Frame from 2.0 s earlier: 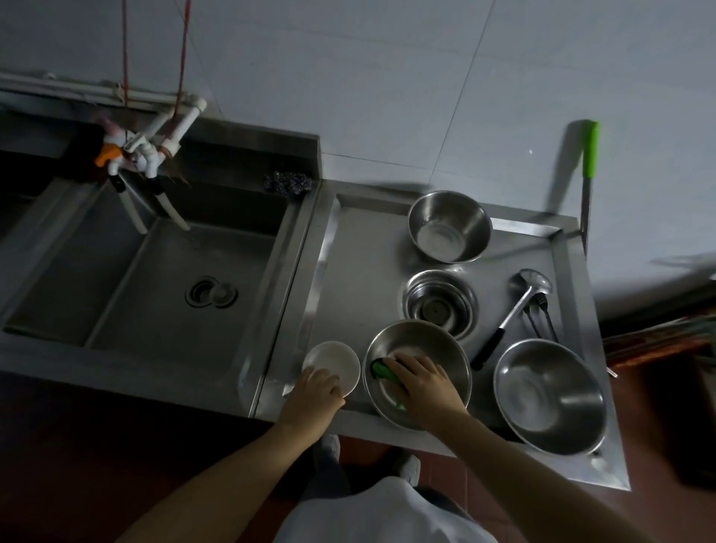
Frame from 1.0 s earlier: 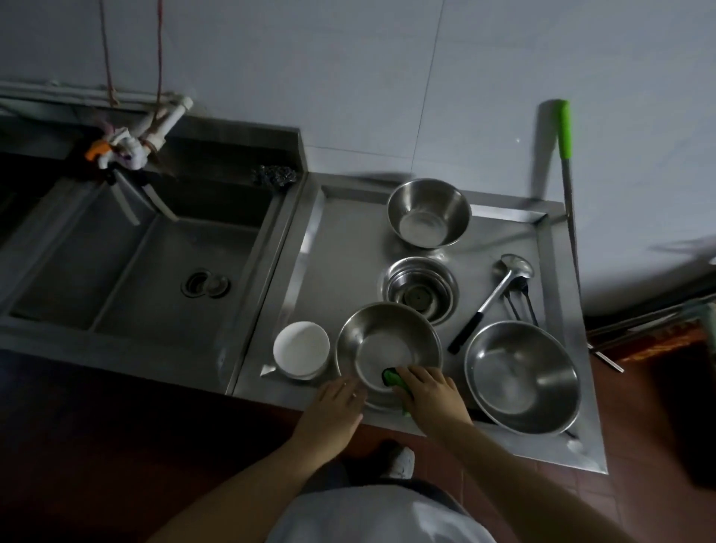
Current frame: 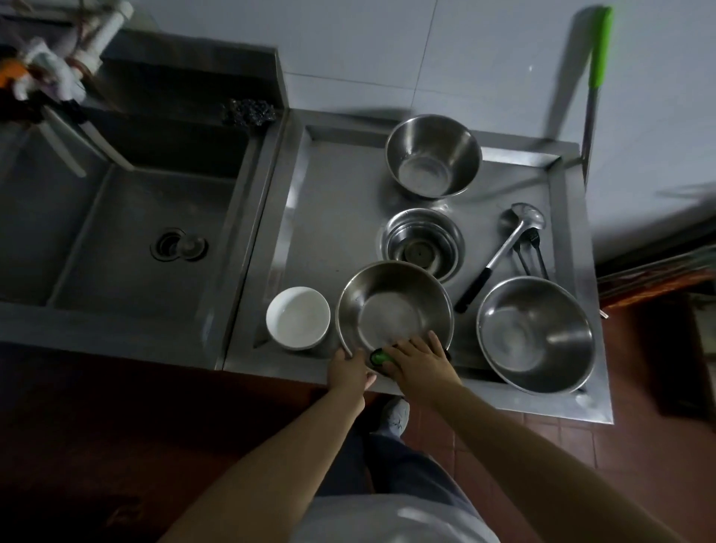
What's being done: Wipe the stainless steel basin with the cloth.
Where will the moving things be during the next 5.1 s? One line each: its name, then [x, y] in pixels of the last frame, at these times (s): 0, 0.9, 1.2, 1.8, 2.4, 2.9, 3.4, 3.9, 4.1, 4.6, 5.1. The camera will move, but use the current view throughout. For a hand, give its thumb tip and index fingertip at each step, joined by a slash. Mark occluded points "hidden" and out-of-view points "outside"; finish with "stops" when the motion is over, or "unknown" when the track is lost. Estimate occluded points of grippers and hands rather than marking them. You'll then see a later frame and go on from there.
green cloth with black trim: [380, 358] [407, 322] [408, 303] [432, 304] [406, 325] [398, 347] [396, 352] [403, 344] [407, 338] [428, 284] [426, 303]
stainless steel basin: [395, 317] [395, 317] [395, 317] [395, 317] [395, 317] [395, 317] [399, 317] [414, 316] [421, 305] [430, 241] [408, 271]
left hand: [365, 353]/[361, 343] [394, 321]/[393, 302] [405, 298]/[396, 276] [411, 308]/[409, 291] [422, 312]/[425, 300] [382, 337]/[382, 337] [369, 357]/[367, 359] [372, 354]/[370, 334] [368, 337]/[372, 325] [390, 278]/[379, 250] [339, 276]/[363, 262]
right hand: [387, 366]/[383, 345] [421, 323]/[413, 308] [430, 305]/[420, 298] [453, 294]/[451, 291] [418, 333]/[416, 274] [417, 363]/[407, 341] [390, 385]/[393, 358] [404, 386]/[390, 339] [419, 373]/[393, 330] [430, 318]/[418, 302] [456, 331]/[439, 319]

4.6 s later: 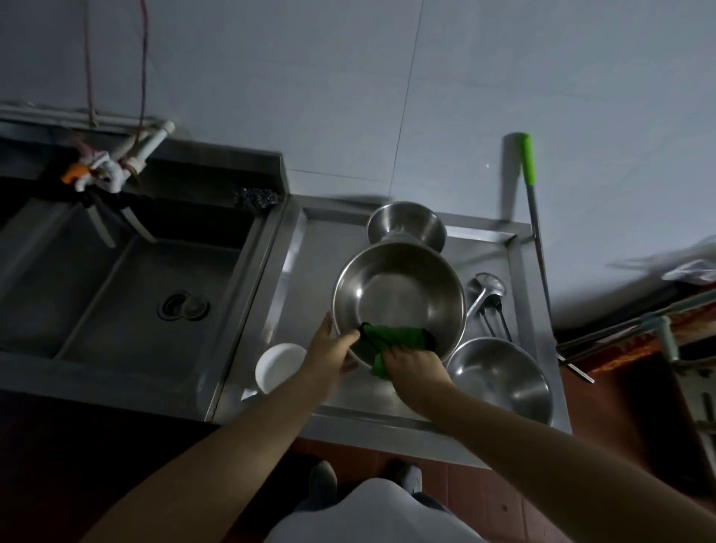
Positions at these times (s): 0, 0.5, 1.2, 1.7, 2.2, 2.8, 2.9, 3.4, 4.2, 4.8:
green cloth with black trim: [394, 340] [393, 358] [380, 347] [378, 338] [386, 354] [371, 345] [382, 343] [390, 332] [389, 336] [389, 355]
stainless steel basin: [399, 305] [380, 330] [381, 308] [388, 295] [376, 324] [393, 307] [387, 310] [392, 291] [388, 300] [371, 335]
left hand: [359, 334]/[351, 311] [317, 332]/[337, 321] [329, 330]/[339, 314] [351, 334]/[355, 324] [310, 326]/[329, 314] [343, 331]/[350, 315] [332, 324]/[342, 305] [368, 338]/[365, 316] [337, 315]/[342, 293] [320, 322]/[328, 313]
right hand: [395, 370]/[386, 356] [418, 383]/[404, 372] [391, 370]/[390, 365] [384, 360]/[379, 358] [410, 387]/[394, 372] [385, 373]/[365, 350] [400, 373]/[377, 353] [397, 356]/[392, 351] [397, 362]/[391, 351] [420, 393]/[409, 372]

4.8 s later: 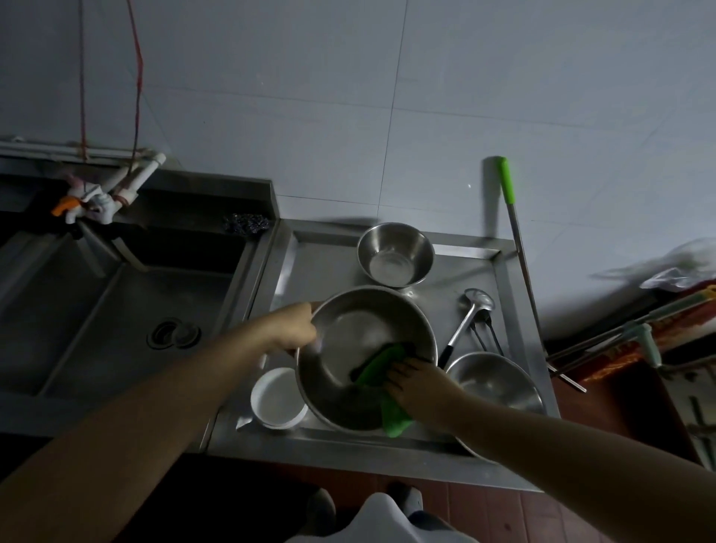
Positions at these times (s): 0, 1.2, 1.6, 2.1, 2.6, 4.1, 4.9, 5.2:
green cloth with black trim: [385, 375] [373, 337] [362, 347] [357, 376] [384, 369] [382, 295] [374, 301] [363, 309]
stainless steel basin: [366, 356] [383, 366] [393, 358] [368, 342] [381, 330] [386, 348] [379, 314] [367, 326]
left hand: [315, 346]/[324, 336] [336, 374]/[344, 355] [341, 383]/[355, 347] [327, 361]/[335, 341] [347, 329]/[337, 294] [360, 315]/[375, 328] [337, 308]/[349, 308] [331, 301]/[344, 304]
right hand: [417, 412]/[405, 392] [387, 346]/[374, 309] [369, 388]/[347, 355] [376, 393]/[364, 389] [390, 373]/[379, 361] [373, 314]/[378, 290] [376, 348]/[363, 319] [374, 374]/[358, 322]

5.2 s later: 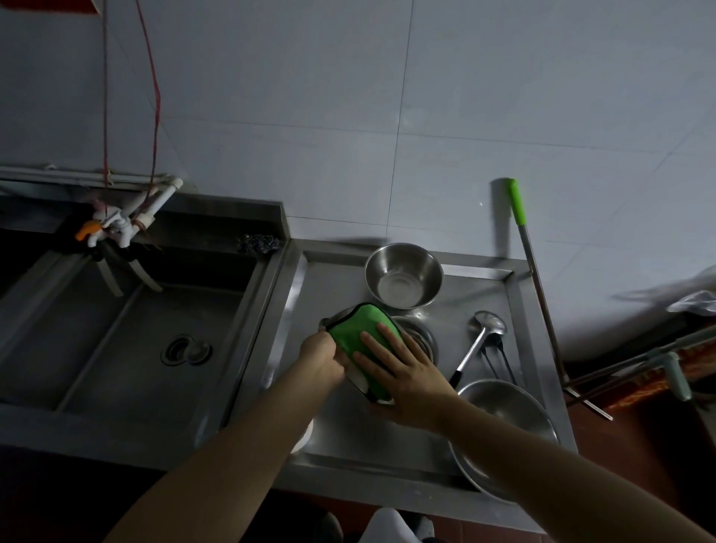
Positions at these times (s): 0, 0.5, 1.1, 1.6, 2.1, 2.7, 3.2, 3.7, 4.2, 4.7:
green cloth with black trim: [364, 336] [379, 331] [385, 323] [377, 329] [381, 323] [367, 334] [375, 328] [391, 333] [396, 338] [387, 336]
stainless steel basin: [368, 353] [371, 348] [368, 362] [374, 355] [382, 343] [381, 336] [384, 348] [370, 338] [382, 345] [379, 345]
left hand: [333, 326]/[347, 330] [352, 340]/[365, 338] [351, 311]/[366, 320] [337, 325]/[358, 330] [325, 331]/[361, 329] [332, 322]/[351, 323] [340, 328]/[375, 330] [328, 326]/[353, 315] [347, 340]/[369, 331] [345, 346]/[364, 336]
right hand: [374, 404]/[359, 350] [375, 375]/[363, 344] [362, 363]/[366, 326] [372, 393]/[362, 349] [392, 363]/[372, 333] [382, 381]/[360, 358] [375, 370]/[356, 344] [369, 394]/[377, 344] [403, 387]/[387, 332] [391, 376]/[381, 326]

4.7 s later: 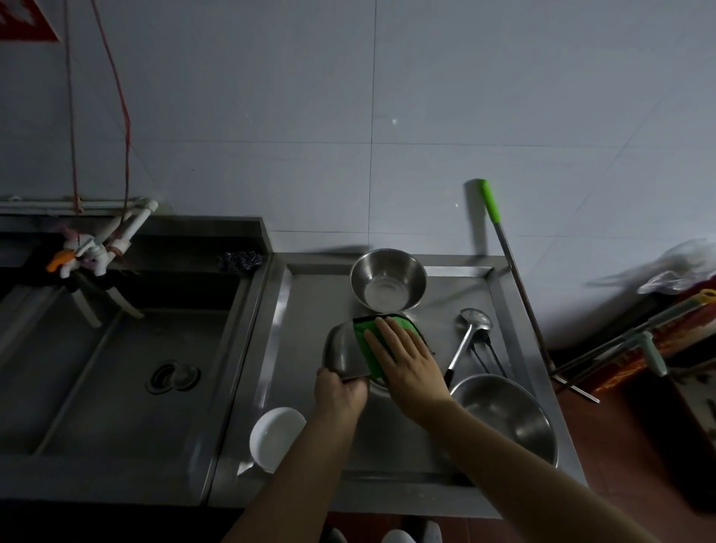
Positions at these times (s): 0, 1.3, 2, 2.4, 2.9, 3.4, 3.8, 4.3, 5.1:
green cloth with black trim: [378, 341] [387, 332] [396, 308] [383, 311] [407, 313] [375, 330] [376, 346] [411, 318] [382, 321]
stainless steel basin: [370, 352] [392, 336] [368, 322] [381, 325] [366, 335] [378, 345] [377, 358] [362, 340] [361, 337]
left hand: [337, 356]/[355, 343] [357, 352]/[351, 306] [312, 336]/[310, 306] [351, 347]/[348, 305] [316, 344]/[316, 312] [339, 340]/[336, 313] [347, 356]/[340, 329] [316, 342]/[314, 321] [319, 357]/[308, 349]
right hand: [385, 381]/[371, 332] [402, 354]/[387, 320] [408, 328]/[406, 285] [393, 337]/[392, 294] [408, 330]/[409, 292] [388, 354]/[388, 313] [392, 365]/[381, 330] [411, 341]/[405, 298] [396, 349]/[387, 303]

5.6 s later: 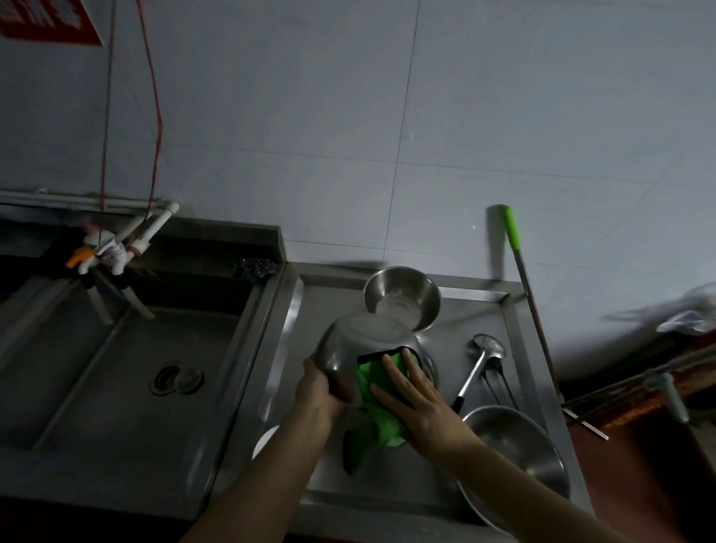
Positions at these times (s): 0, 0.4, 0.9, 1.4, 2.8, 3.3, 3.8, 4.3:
green cloth with black trim: [380, 397] [368, 392] [367, 369] [362, 361] [447, 403] [448, 433] [447, 430] [373, 400]
stainless steel basin: [370, 358] [371, 363] [376, 393] [371, 412] [373, 407] [380, 405] [387, 388] [318, 356]
left hand: [314, 353]/[342, 357] [312, 353]/[329, 356] [318, 374]/[340, 371] [310, 390]/[336, 392] [377, 404]/[359, 379] [399, 457]/[400, 447] [401, 450]/[395, 440] [275, 389]/[279, 373]
right hand: [392, 425]/[374, 378] [388, 380]/[379, 338] [358, 401]/[364, 355] [372, 372]/[362, 344] [459, 415]/[453, 392] [440, 393]/[440, 415] [431, 407]/[437, 416] [356, 374]/[362, 388]

